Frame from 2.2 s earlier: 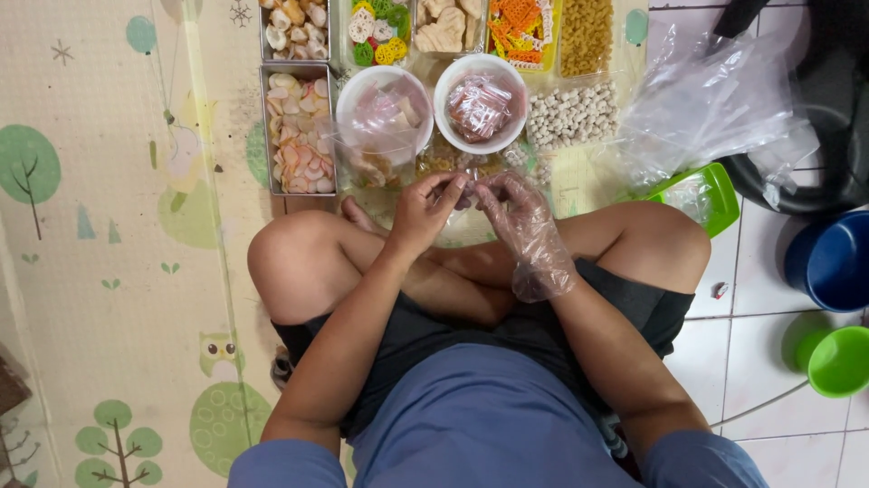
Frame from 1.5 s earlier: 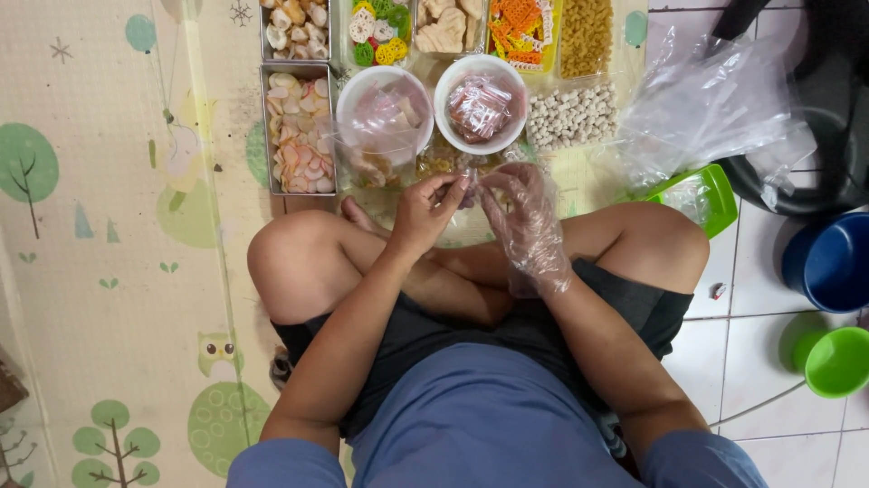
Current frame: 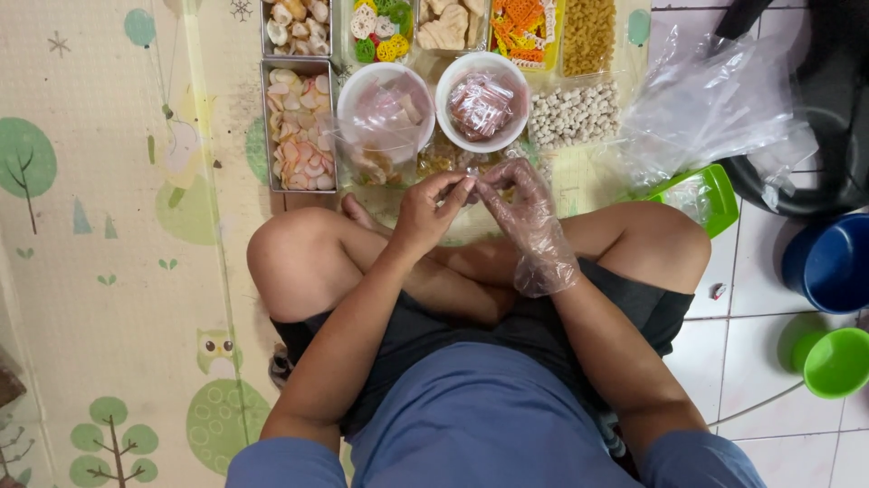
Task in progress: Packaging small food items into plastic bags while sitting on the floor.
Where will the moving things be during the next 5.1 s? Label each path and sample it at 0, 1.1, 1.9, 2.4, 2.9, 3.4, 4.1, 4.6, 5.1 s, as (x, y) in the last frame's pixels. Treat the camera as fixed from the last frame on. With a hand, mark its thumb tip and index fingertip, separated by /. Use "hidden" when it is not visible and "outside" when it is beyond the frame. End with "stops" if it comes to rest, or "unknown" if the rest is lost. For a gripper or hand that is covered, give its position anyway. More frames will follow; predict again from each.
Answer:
left hand: (470, 181)/(471, 173) (468, 182)/(463, 159) (470, 186)/(469, 181) (470, 187)/(466, 175) (469, 182)/(469, 174) (469, 182)/(470, 178) (470, 187)/(467, 181) (458, 185)/(455, 180) (466, 186)/(466, 176)
right hand: (471, 182)/(485, 181) (479, 183)/(488, 189) (473, 190)/(479, 194) (471, 187)/(471, 179) (465, 192)/(473, 182) (468, 193)/(475, 184) (474, 189)/(472, 187) (472, 189)/(468, 184) (474, 181)/(478, 164)

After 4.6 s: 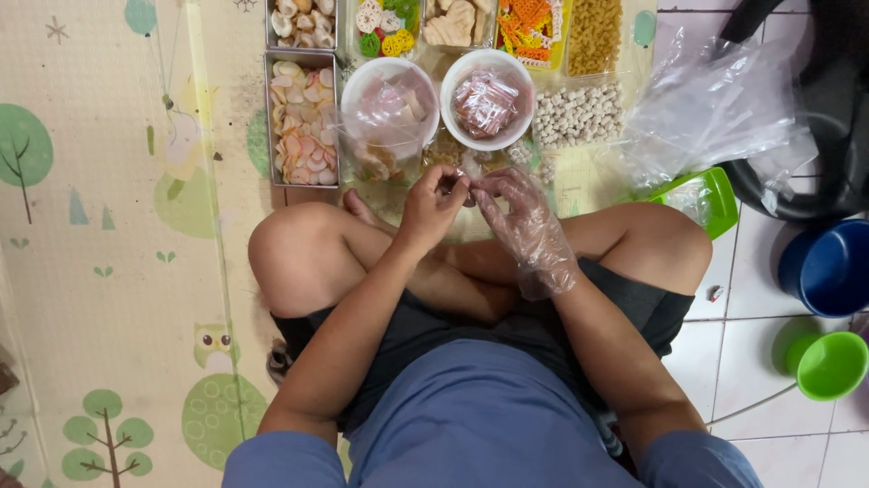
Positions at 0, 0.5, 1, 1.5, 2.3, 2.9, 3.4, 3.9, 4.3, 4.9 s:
small clear plastic bag: (470, 172) (480, 186) (472, 177) (476, 179) (473, 181) (473, 179) (474, 186) (469, 204) (466, 207) (474, 208)
left hand: (462, 182)/(458, 177) (469, 183)/(470, 173) (469, 182)/(465, 184) (472, 185)/(464, 191) (469, 189)/(469, 189) (467, 195)/(460, 194) (469, 201)/(463, 199) (482, 223)/(482, 186) (488, 230)/(485, 196) (495, 226)/(499, 195)
right hand: (477, 187)/(474, 181) (479, 179)/(482, 162) (463, 198)/(479, 189) (462, 188)/(465, 193) (477, 183)/(481, 186) (481, 200)/(477, 197) (469, 221)/(483, 224) (473, 222)/(469, 205) (479, 223)/(485, 215) (477, 226)/(472, 217)

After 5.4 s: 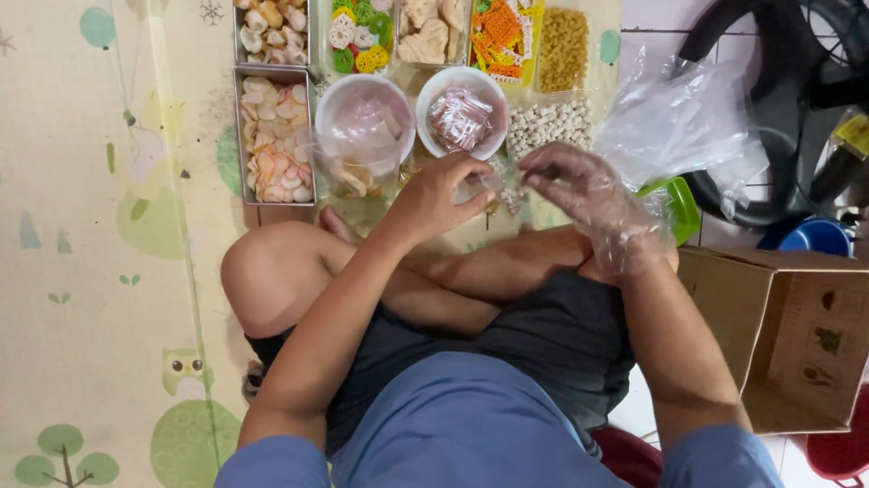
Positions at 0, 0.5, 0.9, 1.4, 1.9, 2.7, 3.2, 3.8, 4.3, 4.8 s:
small clear plastic bag: (486, 183) (494, 154) (509, 148) (533, 142) (558, 132) stops
left hand: (491, 198)/(491, 171) (515, 161)/(513, 131) (528, 152)/(524, 126) (547, 148)/(549, 122) (563, 141)/(566, 114) stops
right hand: (523, 181)/(518, 171) (529, 151)/(551, 123) (555, 128)/(556, 122) (568, 125)/(569, 116) (581, 110)/(590, 102) (577, 113)/(587, 106) (580, 116)/(586, 111) (580, 121)/(578, 111) (580, 118)/(579, 109) (589, 112)/(582, 100)

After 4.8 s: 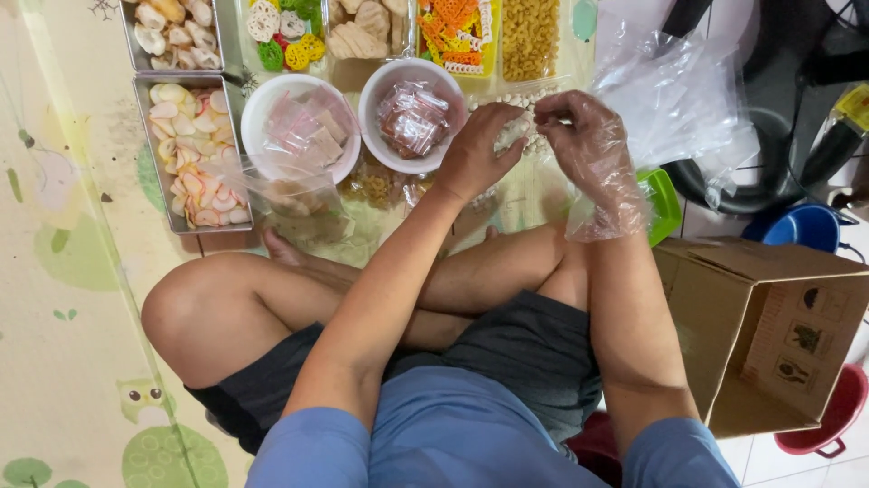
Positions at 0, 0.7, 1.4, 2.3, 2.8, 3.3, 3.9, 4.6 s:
small clear plastic bag: (513, 134) (492, 127) (501, 134) (496, 130) (496, 133) (503, 132) stops
left hand: (520, 143)/(523, 112) (509, 128)/(503, 99) (510, 139)/(511, 111) (512, 133)/(507, 104) (510, 141)/(510, 110) (510, 139)/(511, 112) (514, 141)/(512, 110) (505, 120)/(512, 101)
right hand: (547, 122)/(538, 107) (511, 132)/(542, 100) (525, 118)/(530, 116) (530, 130)/(538, 116) (526, 122)/(530, 119) (526, 117)/(532, 117) (523, 111)/(526, 114) (517, 120)/(520, 100)

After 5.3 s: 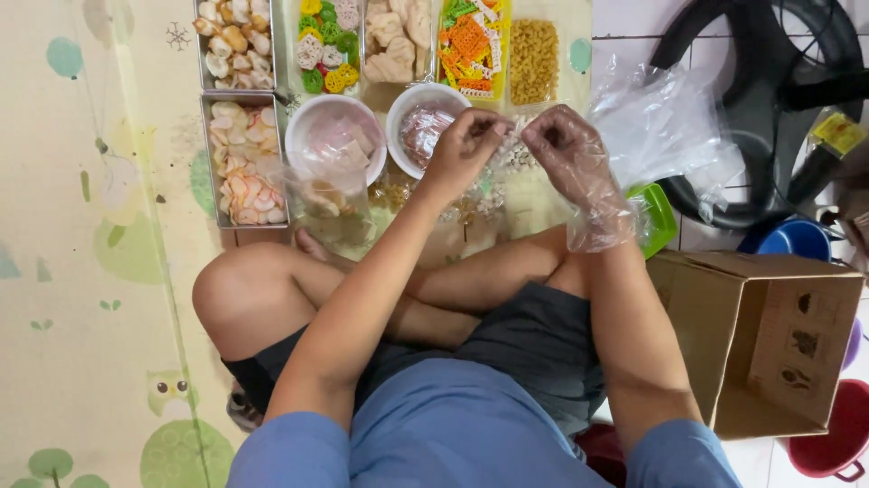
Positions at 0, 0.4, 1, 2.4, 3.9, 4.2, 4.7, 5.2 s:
small clear plastic bag: (508, 141) (489, 158) (469, 175) (480, 189) (414, 197) (403, 184) (304, 160) hidden
left hand: (504, 134)/(506, 119) (505, 173)/(496, 145) (474, 197)/(470, 135) (474, 180)/(474, 167) (413, 173)/(409, 172) (303, 163)/(295, 146) (286, 189)/(288, 179) (285, 216)/(289, 211)
right hand: (522, 131)/(526, 136) (508, 149)/(513, 161) (491, 167)/(496, 172) (502, 170)/(507, 181) (431, 182)/(441, 192) (418, 176)/(423, 182) (328, 150)/(330, 155) (337, 191)/(338, 190)

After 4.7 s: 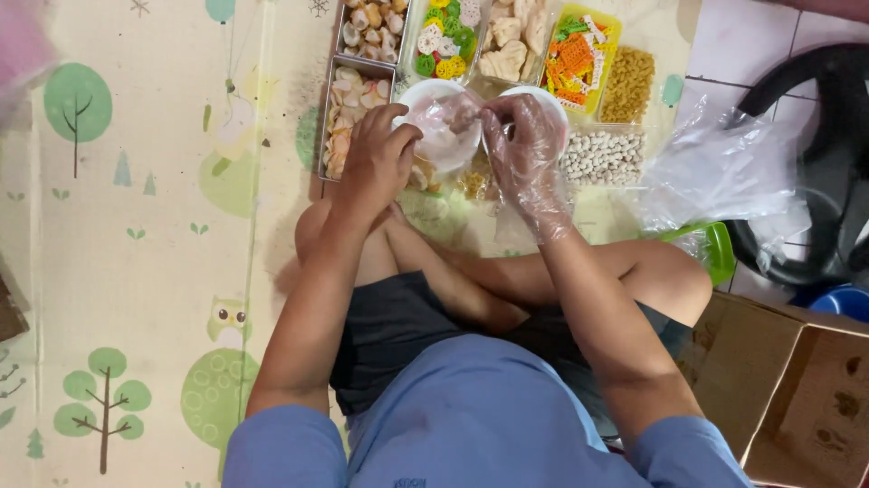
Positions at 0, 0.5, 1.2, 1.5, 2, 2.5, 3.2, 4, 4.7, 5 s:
larger clear plastic bag with crackers: (428, 152) (426, 153) (424, 149) (424, 147) (421, 149) (414, 154) (404, 162) (418, 171) stops
dark red seasoning sachet: hidden hidden hidden hidden (523, 136) (511, 127) (409, 146) hidden hidden hidden
pale pink seasoning sachet: hidden hidden hidden hidden hidden hidden hidden (431, 129) (443, 122) (414, 149)
left hand: (411, 148)/(417, 139) (406, 171)/(413, 166) (396, 171)/(396, 169) (396, 171)/(396, 169) (395, 171)/(398, 166) (393, 170)/(397, 166) (387, 172)/(392, 172) (389, 181)/(390, 181) (394, 175)/(399, 166) (398, 178)/(403, 160)
right hand: (486, 112)/(484, 117) (465, 155)/(463, 156) (505, 149)/(521, 139) (508, 151)/(521, 147) (520, 135)/(527, 138) (515, 119)/(513, 122) (418, 148)/(423, 145) (441, 134)/(448, 112) (448, 132)/(458, 124) (416, 161)/(429, 159)

